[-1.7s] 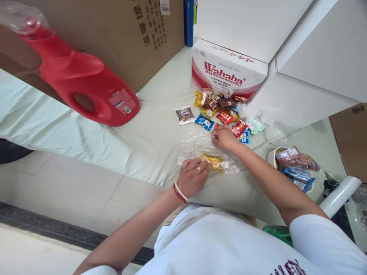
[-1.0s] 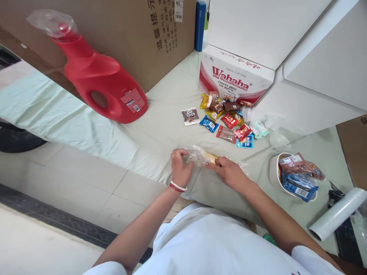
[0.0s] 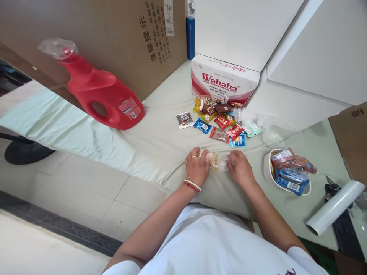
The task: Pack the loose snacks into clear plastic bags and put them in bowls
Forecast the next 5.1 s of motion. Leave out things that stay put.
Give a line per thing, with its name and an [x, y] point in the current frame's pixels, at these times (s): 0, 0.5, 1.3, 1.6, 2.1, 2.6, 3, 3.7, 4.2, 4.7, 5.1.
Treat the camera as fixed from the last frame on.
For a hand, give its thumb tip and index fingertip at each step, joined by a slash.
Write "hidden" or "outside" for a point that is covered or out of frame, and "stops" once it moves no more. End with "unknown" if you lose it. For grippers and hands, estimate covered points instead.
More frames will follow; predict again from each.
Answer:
yellow snack wrapped in clear plastic: [216, 160] [222, 161] [310, 185] [304, 180] [305, 174] [295, 167] [307, 145] stops
white bowl of snacks: [288, 172] [288, 172] [288, 172] [288, 172] [288, 172] [284, 160] [281, 160] [282, 160] [282, 160] [288, 140] [287, 135]
clear plastic bowl: [274, 136] [274, 136] [274, 136] [274, 136] [274, 136] [274, 136] [274, 136] [274, 136] [285, 127] [257, 147] [274, 172]
left hand: [208, 160]/[208, 152] [220, 180]/[220, 159] [213, 183]/[215, 178] [214, 183]/[217, 181] [268, 142]/[266, 133] [284, 154]/[281, 140] [270, 159]/[264, 145] [251, 147]/[255, 143] [273, 130]/[273, 133] [235, 164]/[243, 163] [246, 179]/[259, 180]
right hand: [228, 159]/[227, 159] [219, 164]/[217, 158] [323, 189]/[310, 190] [315, 182]/[310, 182] [305, 177]/[309, 168] [299, 173]/[298, 166] [298, 157]/[297, 148] [323, 157]/[320, 155] [281, 178]/[273, 182] [292, 148]/[286, 153] [292, 148]/[290, 155]

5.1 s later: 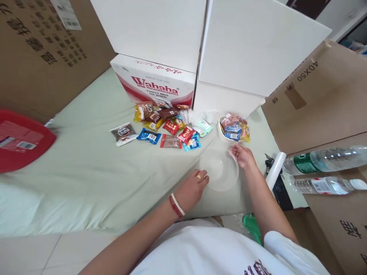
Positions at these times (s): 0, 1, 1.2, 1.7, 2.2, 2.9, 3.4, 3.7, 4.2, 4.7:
clear plastic bowl: [218, 170] [198, 168] [198, 168] [224, 158] stops
clear plastic bag: hidden [211, 147] [187, 186] [171, 186] [179, 185] [180, 181] [174, 179] [159, 174] [173, 181] [174, 177]
left hand: [199, 183]/[211, 179] [162, 195]/[169, 183] [184, 186]/[188, 184] [159, 191]/[163, 189] [167, 203]/[172, 191] [165, 194]/[163, 197] [144, 187]/[139, 194] [117, 172]/[108, 175] [172, 190]/[168, 198] [154, 182]/[149, 185]
right hand: [235, 140]/[236, 146] [207, 151]/[211, 156] [196, 191]/[197, 178] [223, 168]/[227, 156] [173, 180]/[176, 182] [184, 180]/[184, 173] [196, 169]/[202, 170] [190, 188]/[188, 188] [179, 200]/[179, 184] [193, 180]/[197, 182]

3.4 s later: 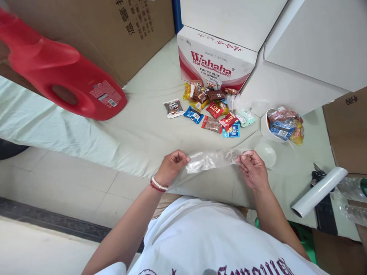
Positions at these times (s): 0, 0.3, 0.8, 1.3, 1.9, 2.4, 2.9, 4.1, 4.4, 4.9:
clear plastic bag: [212, 160] [200, 150] [208, 162] [210, 158] [213, 150] [211, 157] [211, 157] [218, 166] [209, 166] [209, 166]
left hand: [192, 158]/[185, 162] [173, 139]/[166, 139] [211, 168]/[206, 173] [199, 156]/[193, 158] [200, 164]/[198, 159] [193, 146]/[195, 154] [177, 145]/[185, 150] [195, 157]/[194, 141] stops
right hand: [242, 156]/[245, 158] [231, 172]/[229, 171] [219, 179]/[220, 164] [233, 166]/[234, 169] [221, 148]/[222, 150] [232, 155]/[231, 158] [248, 148]/[247, 153] [246, 175]/[249, 175] [232, 117]/[231, 118] [227, 111]/[230, 108]

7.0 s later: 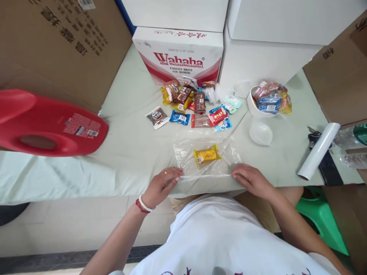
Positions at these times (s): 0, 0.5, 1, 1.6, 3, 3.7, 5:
clear plastic bag: [206, 159] [201, 151] [203, 147] [201, 154] [198, 154] [271, 126] [261, 135]
yellow snack packet: [206, 156] [206, 156] [208, 153] [204, 155] [198, 154] [271, 126] [261, 135]
clear plastic bag: hidden hidden hidden hidden [224, 92] [224, 92] [210, 153]
left hand: [177, 179]/[182, 178] [157, 142]/[158, 140] [201, 152]/[202, 149] [198, 150]/[179, 137] [193, 155]/[190, 148] [179, 167]/[174, 163] [191, 162]/[199, 160]
right hand: [234, 175]/[232, 178] [207, 131]/[204, 131] [198, 132]/[198, 133] [206, 150]/[200, 152] [203, 151]/[199, 151] [282, 119]/[283, 114] [225, 152]/[228, 152]

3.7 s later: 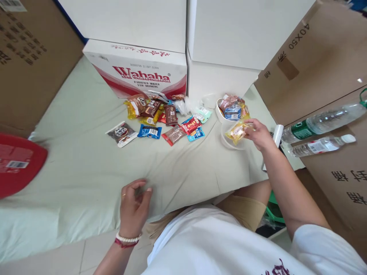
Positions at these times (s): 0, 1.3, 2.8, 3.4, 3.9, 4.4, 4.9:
clear plastic bag: [237, 132] [231, 140] stops
yellow snack packet: [237, 132] [231, 140] stops
clear plastic bag: [193, 105] [184, 166] [187, 180] [184, 184] [183, 176] [173, 170] [158, 175]
left hand: [152, 187]/[146, 184] [164, 179]/[174, 175] [182, 184]/[178, 178] [176, 186]/[183, 173] [169, 173]/[170, 173] [150, 166]/[152, 168] [132, 165]/[138, 171]
right hand: [244, 126]/[244, 121] [198, 162]/[202, 162] [200, 180]/[191, 175] [194, 181]/[192, 185] [198, 184]/[199, 182] [186, 178]/[183, 169] [183, 199]/[178, 187]

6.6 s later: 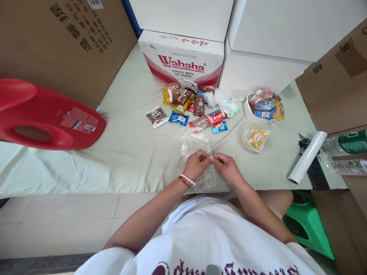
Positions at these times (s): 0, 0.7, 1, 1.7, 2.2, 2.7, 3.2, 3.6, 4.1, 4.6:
clear plastic bag: [198, 155] [199, 157] [196, 159] [181, 147] [170, 150] [190, 152] [180, 164] [188, 166] stops
yellow snack packet: [180, 107] [180, 107] [180, 107] [180, 107] [180, 107] [180, 107] [180, 107] [184, 114] [191, 125] [186, 160]
left hand: [213, 157]/[209, 160] [208, 158]/[204, 163] [184, 157]/[181, 159] [177, 151]/[174, 140] [170, 159]/[178, 157] [185, 166]/[186, 152] [178, 183]/[183, 152] [176, 186]/[181, 156] [176, 187]/[182, 155] [175, 189]/[173, 157]
right hand: [211, 158]/[210, 162] [208, 155]/[210, 158] [218, 152]/[220, 157] [219, 151]/[220, 154] [195, 155]/[185, 150] [227, 190]/[215, 190] [210, 179]/[198, 169] [181, 113]/[172, 111] [195, 121]/[198, 120] [196, 166]/[186, 155]

